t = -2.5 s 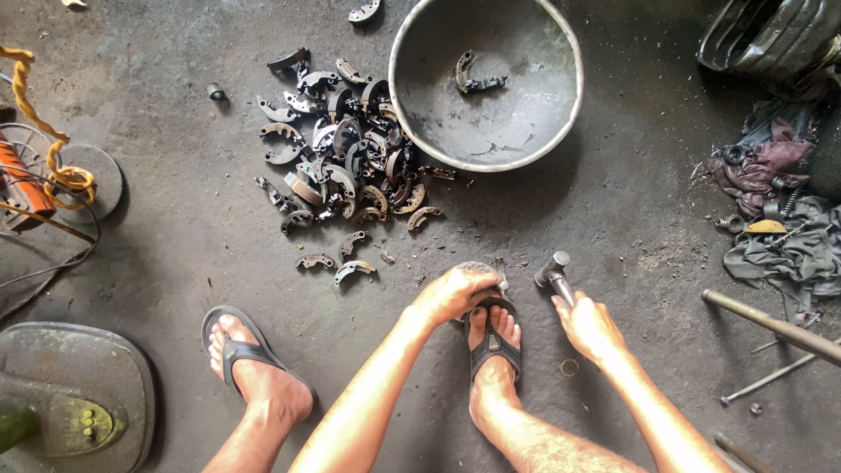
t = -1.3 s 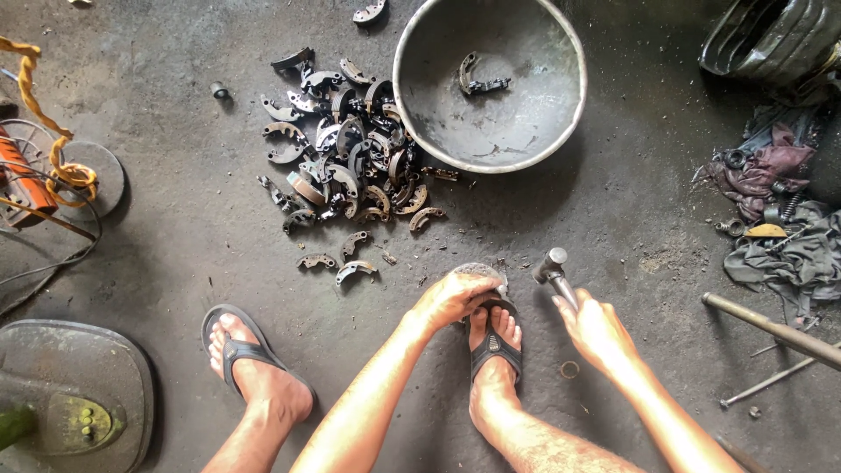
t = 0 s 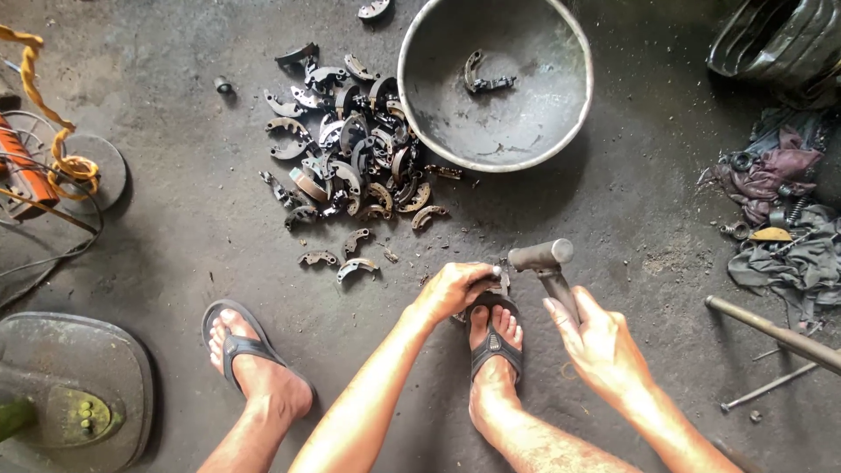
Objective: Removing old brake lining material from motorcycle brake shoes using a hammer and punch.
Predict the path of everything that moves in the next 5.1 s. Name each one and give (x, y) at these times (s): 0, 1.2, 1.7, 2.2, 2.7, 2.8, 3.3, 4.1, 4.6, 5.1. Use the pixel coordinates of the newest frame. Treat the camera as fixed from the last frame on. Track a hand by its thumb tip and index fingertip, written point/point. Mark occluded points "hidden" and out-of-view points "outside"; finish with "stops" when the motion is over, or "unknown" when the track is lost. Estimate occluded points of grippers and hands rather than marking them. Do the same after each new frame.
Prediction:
steel hammer: (555, 281) (541, 290) (540, 291) (542, 282) (565, 269) (556, 277) (548, 264) (545, 255) (567, 266) (565, 266)
thin steel punch: (495, 272) hidden hidden hidden (496, 267) (489, 262) (500, 262) (499, 258) (434, 255) hidden
dark curved brake shoe: (486, 290) (486, 290) (486, 290) (486, 290) (486, 290) (486, 290) (486, 290) (486, 290) (441, 265) (481, 293)
left hand: (490, 286)/(495, 270) (496, 292)/(502, 282) (496, 292)/(502, 282) (497, 288)/(502, 278) (489, 281)/(495, 268) (488, 275)/(491, 260) (495, 276)/(504, 262) (492, 275)/(498, 262) (451, 268)/(449, 258) (480, 305)/(474, 282)
right hand: (552, 306)/(569, 311) (540, 314)/(555, 314) (540, 315)/(557, 316) (542, 303)/(564, 311) (558, 291)/(573, 303) (555, 298)/(566, 308) (545, 287)/(561, 293) (537, 280)/(554, 293) (565, 279)/(584, 285) (562, 279)/(584, 288)

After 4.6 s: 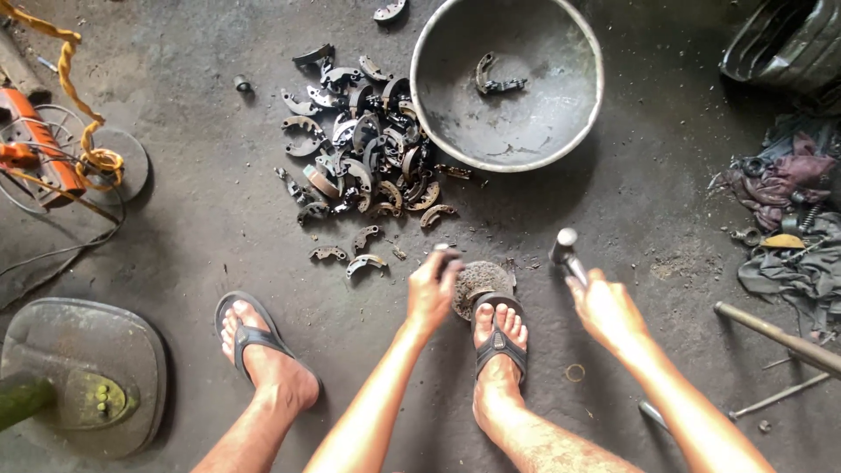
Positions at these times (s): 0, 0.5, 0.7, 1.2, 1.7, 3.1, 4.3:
steel hammer: (574, 267) (573, 267) (573, 267) (577, 264) (570, 257) (567, 284) (534, 279)
thin steel punch: (442, 250) hidden hidden hidden hidden (506, 280) hidden
dark curved brake shoe: (448, 259) (485, 288) (485, 292) (473, 299) (466, 306) (488, 296) (488, 296)
left hand: (458, 263)/(456, 254) (486, 302)/(481, 279) (482, 299)/(472, 280) (470, 306)/(456, 293) (474, 309)/(467, 300) (503, 291)/(507, 276) (499, 292)/(502, 278)
right hand: (572, 279)/(591, 286) (569, 280)/(590, 289) (570, 279)/(589, 293) (571, 277)/(589, 289) (567, 270)/(583, 277) (559, 297)/(573, 314) (532, 293)/(553, 292)

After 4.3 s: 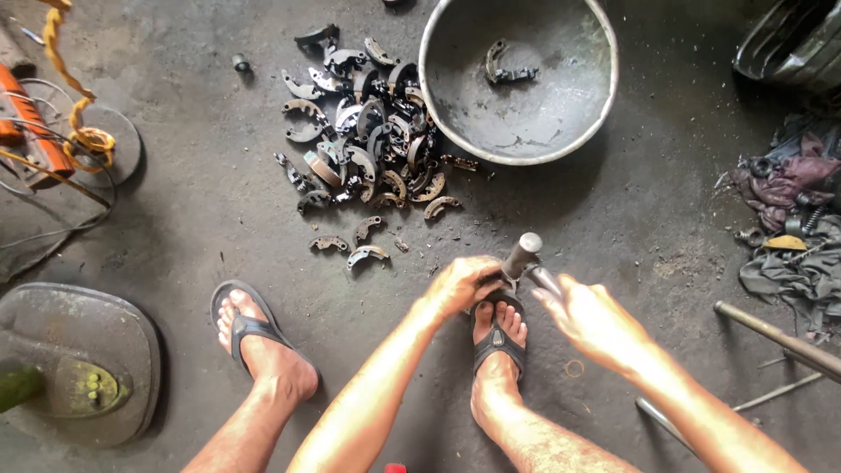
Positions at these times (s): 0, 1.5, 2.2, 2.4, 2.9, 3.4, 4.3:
steel hammer: (539, 275) (536, 262) (531, 240) (512, 259) (513, 273) (519, 262) (523, 281)
thin steel punch: hidden (492, 268) (484, 259) (479, 266) (474, 273) (480, 274) (476, 283)
left hand: (501, 286)/(504, 272) (495, 279)/(496, 262) (493, 271)/(489, 254) (489, 270)/(486, 257) (490, 274)/(487, 264) (491, 276)/(489, 262) (487, 285)/(486, 270)
right hand: (537, 289)/(558, 287) (533, 277)/(555, 281) (519, 265)/(542, 270) (514, 278)/(535, 276) (514, 296)/(529, 295) (514, 288)/(536, 289) (523, 303)/(539, 305)

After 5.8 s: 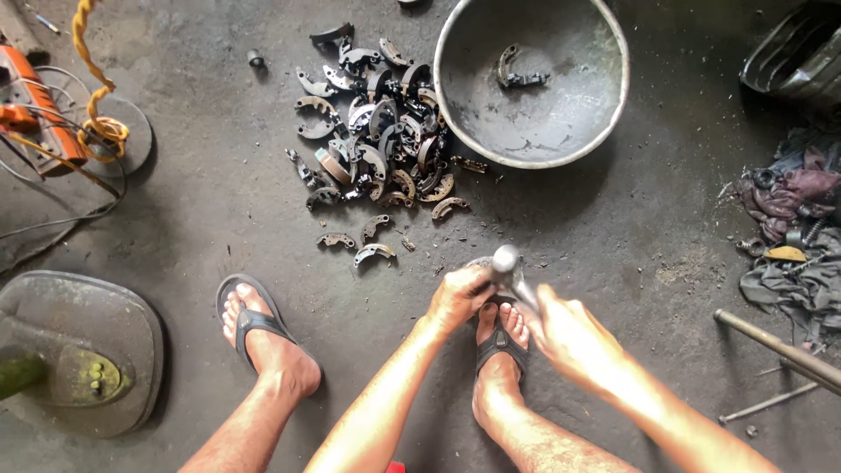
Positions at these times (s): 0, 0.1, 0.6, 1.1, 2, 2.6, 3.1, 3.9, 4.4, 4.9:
steel hammer: (518, 286) (525, 281) (534, 284) (516, 292) (507, 290) (503, 295) (489, 292) (501, 288) (573, 268) (575, 259)
thin steel punch: hidden hidden (473, 285) (472, 286) (469, 287) (464, 296) (461, 297) (456, 298) (467, 288) (496, 282)
dark curved brake shoe: (490, 293) (490, 293) (490, 293) (490, 293) (490, 293) (490, 293) (490, 293) (490, 293) (473, 301) (498, 295)
left hand: (494, 289)/(496, 277) (496, 291)/(493, 280) (484, 289)/(480, 277) (489, 296)/(493, 283) (481, 288)/(478, 281) (480, 293)/(477, 278) (477, 295)/(472, 284) (474, 294)/(469, 288) (472, 292)/(466, 280) (499, 299)/(488, 280)
right hand: (526, 304)/(546, 297) (525, 308)/(547, 308) (533, 305)/(549, 305) (518, 314)/(538, 315) (503, 313)/(523, 300) (502, 316)/(529, 319) (495, 312)/(516, 305) (498, 317)/(522, 313) (571, 281)/(591, 287) (572, 274)/(589, 281)

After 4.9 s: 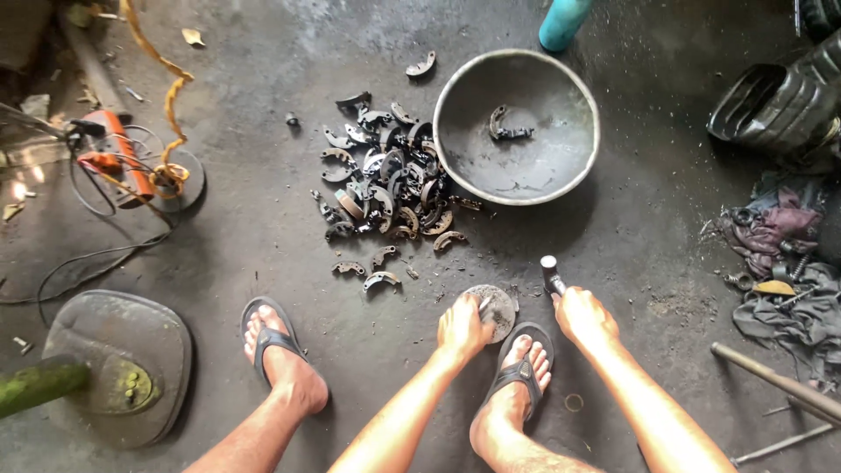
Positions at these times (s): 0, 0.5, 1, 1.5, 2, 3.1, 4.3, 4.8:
thin steel punch: (484, 305) (488, 211) (376, 301) (364, 289) (440, 301) (471, 320) (478, 286) (476, 287)
dark curved brake shoe: (485, 315) (498, 212) (512, 148) stops
curved brake shoe with pale lining: (381, 277) (381, 277) (381, 277) (386, 282) (448, 293) (471, 327) (483, 300) (483, 300)
left hand: (487, 321)/(476, 303) (499, 219)/(487, 216) (385, 296)/(379, 292) (375, 294)/(363, 284) (446, 305)/(438, 297) (477, 327)/(469, 317) (484, 295)/(491, 285) (482, 297)/(491, 284)
right hand: (553, 295)/(571, 303) (552, 298)/(566, 300) (553, 296)/(567, 298) (551, 295)/(566, 299) (549, 294)/(564, 297) (545, 291)/(561, 295) (545, 290)/(561, 311) (534, 294)/(550, 312)

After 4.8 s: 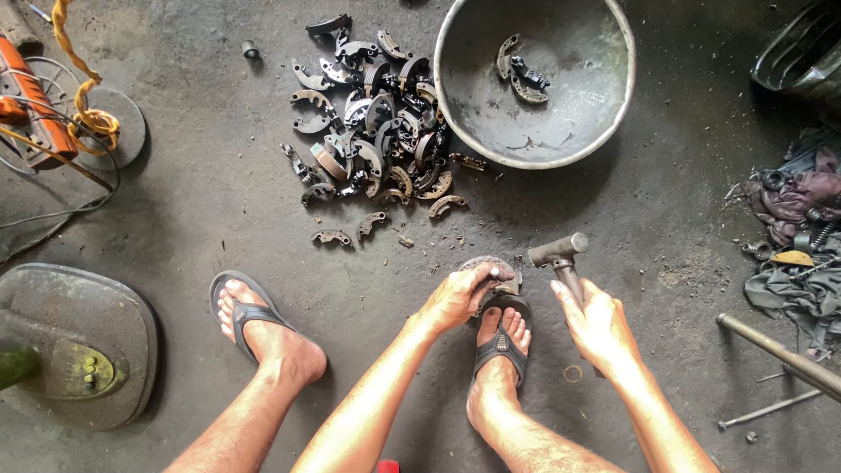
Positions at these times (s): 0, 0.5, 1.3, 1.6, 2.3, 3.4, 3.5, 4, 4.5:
steel hammer: (568, 275) (552, 277) (542, 282) (537, 282) (527, 290) (518, 283) (522, 280) (513, 283) (518, 254)
left hand: (497, 286)/(508, 272) (493, 285)/(505, 273) (493, 287)/(500, 275) (491, 288)/(496, 275) (490, 294)/(496, 286) (487, 294)/(498, 276) (487, 292)/(496, 278) (484, 283)/(488, 266) (487, 283)/(489, 272)
right hand: (558, 285)/(572, 302) (542, 290)/(560, 300) (534, 296)/(552, 301) (531, 301)/(551, 300) (524, 315)/(545, 309) (526, 310)/(547, 308) (520, 307)/(543, 304) (518, 305)/(539, 301) (513, 279)/(535, 280)

